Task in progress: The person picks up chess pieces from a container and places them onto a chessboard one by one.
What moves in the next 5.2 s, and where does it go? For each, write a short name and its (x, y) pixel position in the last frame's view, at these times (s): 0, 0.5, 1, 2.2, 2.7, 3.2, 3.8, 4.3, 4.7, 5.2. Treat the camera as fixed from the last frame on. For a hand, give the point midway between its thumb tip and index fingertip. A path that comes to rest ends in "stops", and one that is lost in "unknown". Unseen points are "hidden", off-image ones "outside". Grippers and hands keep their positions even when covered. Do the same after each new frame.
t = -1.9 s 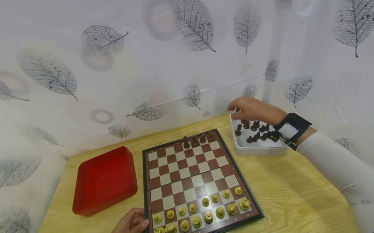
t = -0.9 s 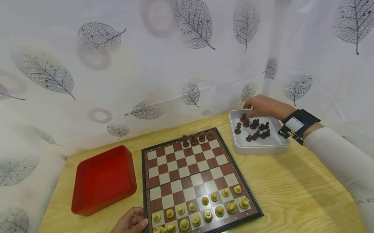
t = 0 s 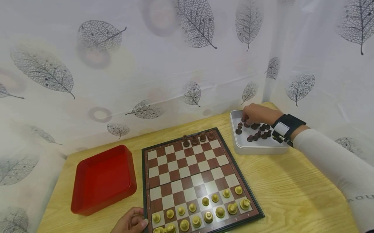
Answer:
dark brown chess knight: (247, 124) (247, 124) (245, 119) (209, 121) (184, 127) (171, 134) (160, 143) (158, 149) stops
right hand: (246, 124) (245, 123) (244, 118) (205, 120) (179, 126) (167, 133) (156, 143) (154, 149) stops

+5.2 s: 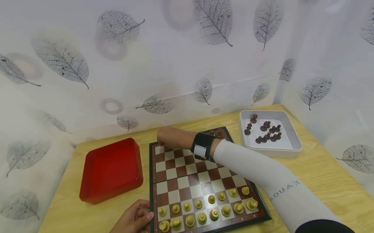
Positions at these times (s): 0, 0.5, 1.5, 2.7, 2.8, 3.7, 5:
right hand: (164, 145) (164, 139) (218, 102) (252, 115) (252, 116) (253, 119) (248, 112)

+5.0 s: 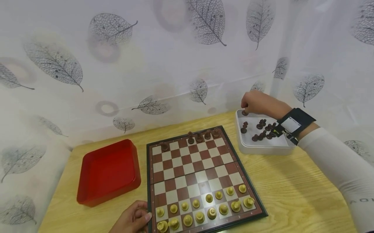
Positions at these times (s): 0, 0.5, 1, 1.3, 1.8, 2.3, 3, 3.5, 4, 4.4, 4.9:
dark brown chess rook: (245, 112) (228, 113) (208, 118) (197, 123) (182, 130) (171, 135) (157, 142) (154, 146) stops
right hand: (244, 111) (225, 112) (205, 116) (193, 120) (178, 128) (167, 134) (151, 141) (152, 147) (150, 149) (151, 149) (152, 143)

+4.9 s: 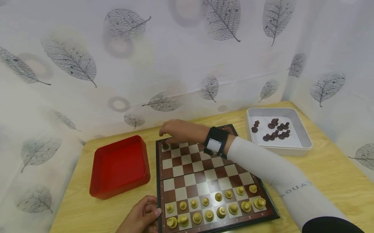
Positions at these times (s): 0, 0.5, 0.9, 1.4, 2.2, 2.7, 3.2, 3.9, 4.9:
dark brown chess bishop: (271, 124) (271, 124) (271, 124) (271, 124) (271, 124) (272, 124) (272, 124) (266, 117) (232, 118)
right hand: (162, 140) (181, 130) (202, 123) (236, 111) (268, 115) (272, 123) (272, 121) (263, 113) (227, 114)

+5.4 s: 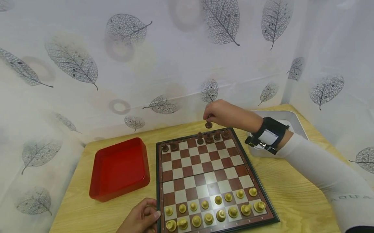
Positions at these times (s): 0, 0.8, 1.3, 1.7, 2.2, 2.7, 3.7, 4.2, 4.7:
dark brown chess bishop: (209, 124) (187, 139) (183, 143) stops
right hand: (205, 121) (184, 137) (180, 141) (179, 143) (178, 144) (178, 144) (225, 114) (256, 122) (255, 125)

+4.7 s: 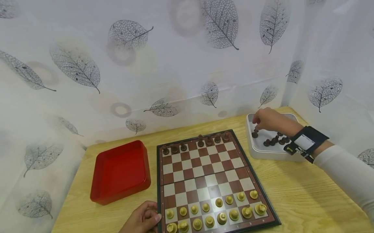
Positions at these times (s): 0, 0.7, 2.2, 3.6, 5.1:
dark brown chess queen: (255, 133) (255, 134) (248, 124) (197, 129) (191, 145)
right hand: (255, 128) (256, 130) (247, 120) (195, 124) (187, 141)

